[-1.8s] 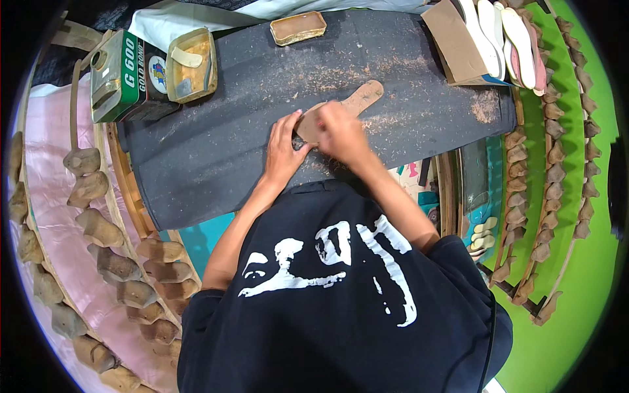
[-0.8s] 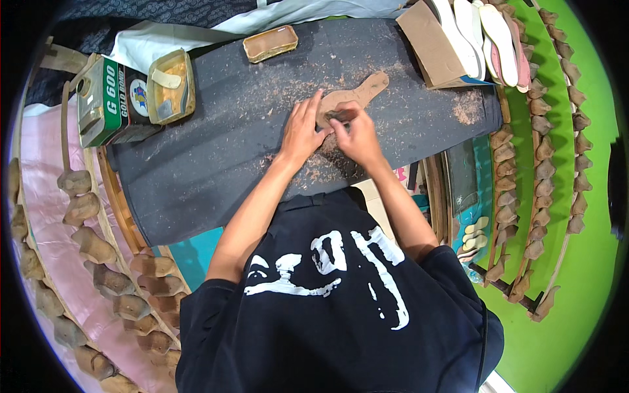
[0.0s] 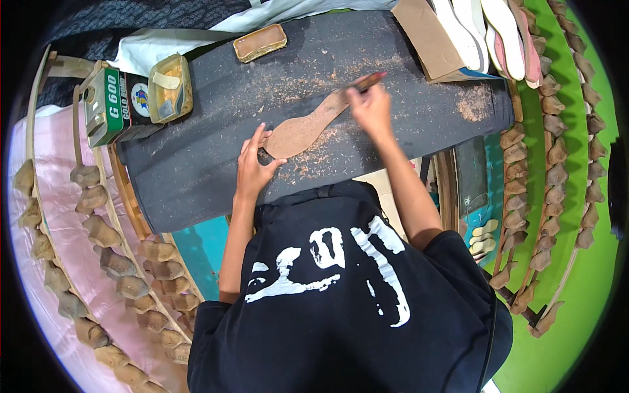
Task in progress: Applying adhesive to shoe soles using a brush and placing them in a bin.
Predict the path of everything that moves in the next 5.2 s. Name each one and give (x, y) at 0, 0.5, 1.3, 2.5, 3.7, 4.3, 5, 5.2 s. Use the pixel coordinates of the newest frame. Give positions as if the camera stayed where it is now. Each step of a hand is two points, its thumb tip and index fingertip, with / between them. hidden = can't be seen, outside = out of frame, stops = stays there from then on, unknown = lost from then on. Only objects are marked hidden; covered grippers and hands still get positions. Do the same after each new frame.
glue brush with red-brown handle: (360, 85) (310, 113) (376, 84) (364, 90) (362, 94) (331, 103) (263, 156) (330, 112)
right hand: (351, 91)/(355, 86) (302, 128)/(305, 120) (368, 85)/(374, 81) (355, 95)/(360, 90) (354, 98)/(358, 94) (324, 110)/(325, 103) (278, 155)/(276, 147) (331, 117)/(330, 109)

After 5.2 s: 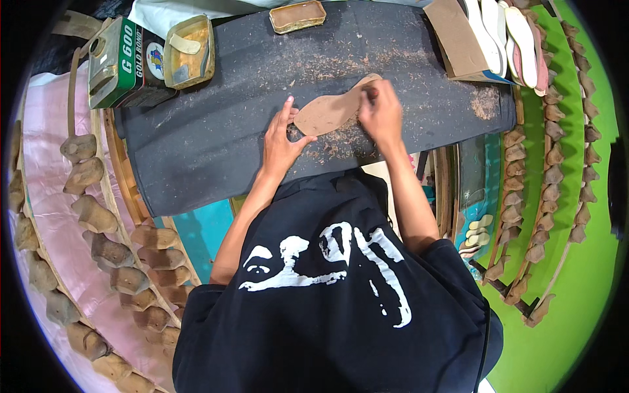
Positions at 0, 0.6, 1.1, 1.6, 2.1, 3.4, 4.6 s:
glue brush with red-brown handle: (371, 92) (406, 76) (332, 4) (330, 4) stops
shoe sole, tan and white sides: (336, 108) (337, 108) (339, 106) (339, 106) (339, 106) (339, 120) (311, 273)
left hand: (316, 140)/(288, 95) (314, 143)/(293, 99) (296, 61)/(281, 34) (298, 60)/(283, 34) (301, 66)/(289, 49) (297, 134)/(289, 138) (320, 281)/(314, 275)
right hand: (363, 98)/(363, 91) (397, 78)/(400, 73) (323, 14)/(325, 7) (315, 16)/(320, 9) (348, 46)/(348, 38) (381, 103)/(383, 103) (342, 247)/(327, 242)

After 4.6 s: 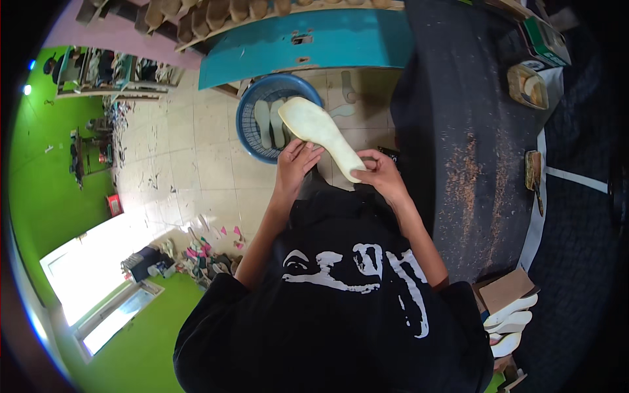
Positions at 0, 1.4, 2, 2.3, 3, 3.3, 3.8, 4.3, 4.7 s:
shoe sole, tan and white sides: (321, 135) (285, 126) (279, 113) (279, 113) hidden hidden hidden hidden hidden
left hand: (309, 143)/(312, 137) (282, 137)/(278, 127) (281, 138)/(284, 137) (312, 133)/(313, 133) (435, 188)/(442, 185) (456, 186)/(462, 187) (468, 202)/(472, 206) (500, 277)/(501, 283) (513, 324)/(520, 331)
right hand: (351, 174)/(354, 159) (289, 153)/(293, 147) (292, 146)/(289, 143) (333, 153)/(331, 149) (442, 203)/(444, 202) (448, 201)/(454, 202) (454, 201)/(459, 204) (469, 285)/(471, 288) (467, 331)/(466, 335)

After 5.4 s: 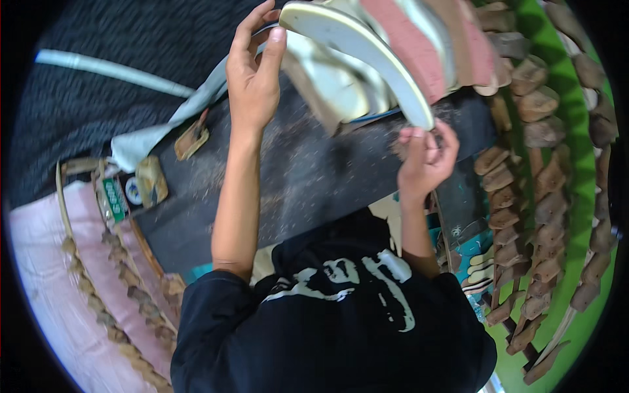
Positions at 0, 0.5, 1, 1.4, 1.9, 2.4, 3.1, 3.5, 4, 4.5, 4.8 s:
glue brush with red-brown handle: (200, 126) (200, 126) (200, 126) (200, 126) (200, 126) (200, 126) (192, 122) (184, 144) (241, 205) (242, 197) (258, 171)
shoe sole, speckled brown and white sides: (366, 51) (245, 208) (232, 209) (234, 208) (235, 207) (234, 210) (235, 211) (235, 211) (234, 210) (245, 189) (245, 189)
left hand: (278, 34)/(274, 8) (222, 217)/(214, 208) (222, 219)/(213, 209) (229, 219)/(214, 207) (227, 219)/(214, 208) (228, 210)/(223, 198) (211, 172)/(190, 153) (211, 172)/(189, 152) (230, 230)/(209, 208) (242, 213)/(217, 199) (241, 213)/(215, 200)
right hand: (411, 130)/(427, 119) (286, 194)/(282, 185) (270, 199)/(264, 187) (263, 207)/(261, 187) (234, 226)/(226, 204) (244, 185)/(238, 175) (194, 118)/(199, 115) (189, 143)/(190, 136) (239, 205)/(243, 198) (246, 196)/(245, 190) (255, 179)/(260, 173)

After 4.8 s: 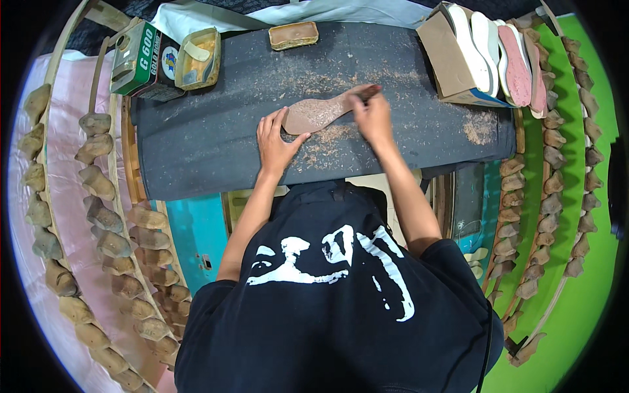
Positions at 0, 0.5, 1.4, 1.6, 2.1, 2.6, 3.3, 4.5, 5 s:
glue brush with red-brown handle: (364, 95) (313, 117) (303, 126) (315, 119) (306, 113) (292, 117) (291, 94) (332, 97) (337, 101)
left hand: (306, 136)/(285, 109) (306, 134)/(283, 106) (296, 137)/(277, 104) (296, 137)/(277, 104) (295, 136)/(275, 102) (296, 136)/(273, 101) (297, 138)/(273, 103) (302, 139)/(285, 109) (306, 140)/(285, 112)
right hand: (351, 103)/(355, 100) (312, 124)/(313, 113) (304, 127)/(306, 121) (309, 126)/(311, 117) (301, 124)/(300, 115) (293, 122)/(294, 113) (289, 108)/(293, 101) (322, 107)/(328, 103) (330, 109)/(334, 103)

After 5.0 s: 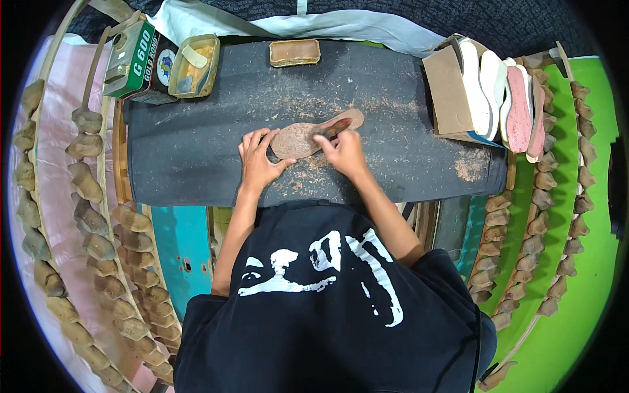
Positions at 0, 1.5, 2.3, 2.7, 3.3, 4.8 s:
glue brush with red-brown handle: (331, 129) (400, 104) (291, 127) (330, 103) (317, 121) (335, 45)
left hand: (296, 163)/(278, 131) (298, 161)/(281, 130) (298, 160)/(270, 119) (298, 161)/(267, 117) (298, 162)/(265, 117) (287, 89)/(259, 60)
right hand: (323, 135)/(328, 128) (382, 107)/(388, 103) (285, 136)/(291, 129) (320, 106)/(327, 100) (312, 128)/(317, 120) (324, 46)/(331, 45)

